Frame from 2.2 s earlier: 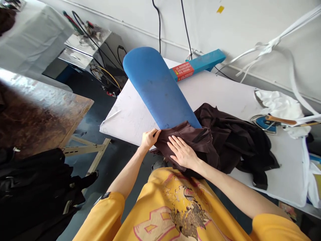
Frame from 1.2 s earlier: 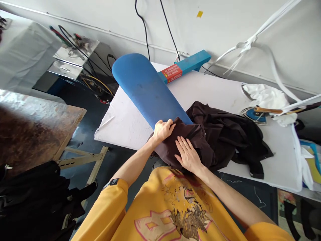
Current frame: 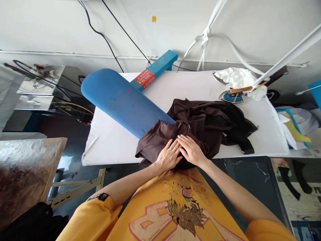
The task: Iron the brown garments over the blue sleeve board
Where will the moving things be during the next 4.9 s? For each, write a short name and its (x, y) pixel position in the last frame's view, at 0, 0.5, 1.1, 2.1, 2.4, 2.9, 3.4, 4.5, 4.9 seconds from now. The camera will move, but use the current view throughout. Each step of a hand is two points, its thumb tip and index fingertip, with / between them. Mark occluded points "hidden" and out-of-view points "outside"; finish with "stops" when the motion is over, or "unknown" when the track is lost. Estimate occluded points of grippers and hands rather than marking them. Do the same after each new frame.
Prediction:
left hand: (183, 157)/(184, 144) (176, 157)/(181, 147) (163, 152)/(165, 140) (152, 121)/(153, 125) (148, 131)/(147, 133) (141, 134)/(141, 137) (140, 134)/(140, 137) (178, 156)/(179, 143) (176, 156)/(179, 146)
right hand: (182, 148)/(177, 138) (181, 153)/(178, 141) (179, 152)/(174, 141) (160, 157)/(151, 151) (159, 159)/(149, 152) (155, 160)/(147, 156) (166, 152)/(160, 140) (182, 150)/(179, 138) (187, 153)/(182, 142)

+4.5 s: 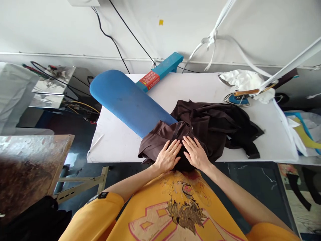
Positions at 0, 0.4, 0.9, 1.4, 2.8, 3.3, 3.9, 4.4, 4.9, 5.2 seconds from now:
dark brown garment: (201, 132) (199, 133) (188, 130) (189, 134) stops
sheer black curved interfacing strip: hidden hidden (299, 188) (299, 188) (303, 185) (305, 187) (308, 189) (305, 155) outside outside
left hand: (180, 157)/(182, 144) (178, 157)/(182, 147) (173, 156)/(182, 148) unknown
right hand: (185, 152)/(182, 139) (190, 154)/(185, 144) (193, 156)/(190, 147) outside/(310, 213) (310, 204)/(308, 207) (320, 206)/(309, 205) (314, 205)/(315, 211) (308, 203)/(304, 202) outside outside

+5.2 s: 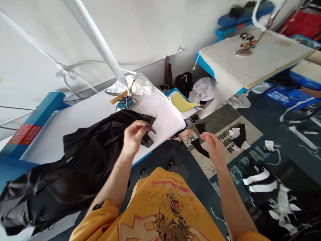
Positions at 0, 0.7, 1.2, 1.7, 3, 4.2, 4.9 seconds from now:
dark brown garment: (80, 171) (80, 171) (80, 171) (80, 171) (80, 171) (87, 161) (90, 159)
sheer black curved interfacing strip: (147, 127) (99, 156) outside outside outside (20, 207) (23, 204)
left hand: (147, 127)/(145, 127) (94, 164)/(96, 151) outside/(31, 215) outside outside (7, 212)/(13, 203) (8, 199)/(17, 197)
right hand: (207, 138)/(203, 135) (95, 156)/(99, 155) outside outside outside (35, 200)/(45, 199) (40, 195)/(44, 196)

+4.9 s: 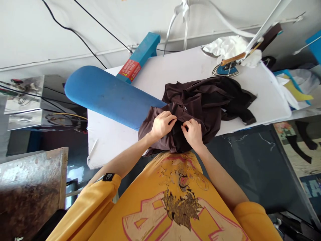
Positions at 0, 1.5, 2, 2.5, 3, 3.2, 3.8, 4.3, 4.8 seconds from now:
sheer black curved interfacing strip: (178, 127) (175, 132) (172, 130) stops
left hand: (176, 118)/(176, 119) (170, 144)/(172, 133) (166, 136)/(162, 126) (169, 143)/(166, 132) (166, 138)/(164, 128) (158, 140)/(161, 133) (154, 135)/(157, 133) (163, 145)/(160, 134) (161, 140)/(160, 128)
right hand: (183, 126)/(183, 128) (179, 136)/(177, 125) (181, 136)/(179, 125) stops

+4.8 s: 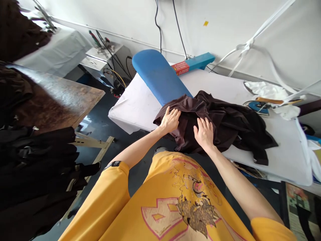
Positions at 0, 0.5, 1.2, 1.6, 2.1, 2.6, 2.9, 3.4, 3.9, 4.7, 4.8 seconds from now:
sheer black curved interfacing strip: (189, 118) (188, 118) (183, 117) (182, 117) (182, 115) (180, 115) (180, 114) (177, 113) (179, 112) stops
left hand: (177, 120)/(181, 111) (177, 126)/(181, 118) (178, 123)/(180, 113) (174, 121)/(177, 111) (172, 120)/(176, 110) (172, 118)/(175, 109) (171, 119)/(175, 110) (172, 112)/(170, 115) (173, 107)/(174, 108) (175, 120)/(178, 111) (173, 118)/(176, 109)
right hand: (195, 126)/(198, 118) (192, 128)/(190, 121) (184, 127)/(183, 118) (184, 127)/(183, 118) (184, 127)/(183, 118) (183, 126)/(183, 118) (180, 124)/(179, 117) (178, 124)/(177, 115) stops

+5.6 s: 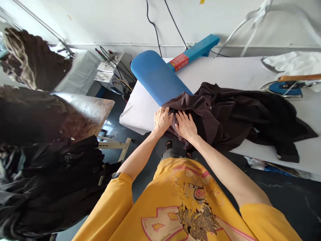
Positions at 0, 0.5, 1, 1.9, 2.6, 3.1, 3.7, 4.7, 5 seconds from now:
dark brown garment: (218, 117) (221, 116) (217, 123) (216, 124) (217, 125) (216, 123) (216, 121) stops
sheer black curved interfacing strip: (183, 112) (191, 115) (194, 117) (194, 116) (195, 117) (195, 116) (193, 116) stops
left hand: (171, 113)/(169, 108) (171, 105)/(173, 104) (173, 105)/(174, 104) (172, 119)/(177, 110) (175, 120)/(180, 111) (173, 124)/(178, 114) (167, 120)/(171, 114) (168, 110)/(169, 109) (175, 124)/(181, 116)

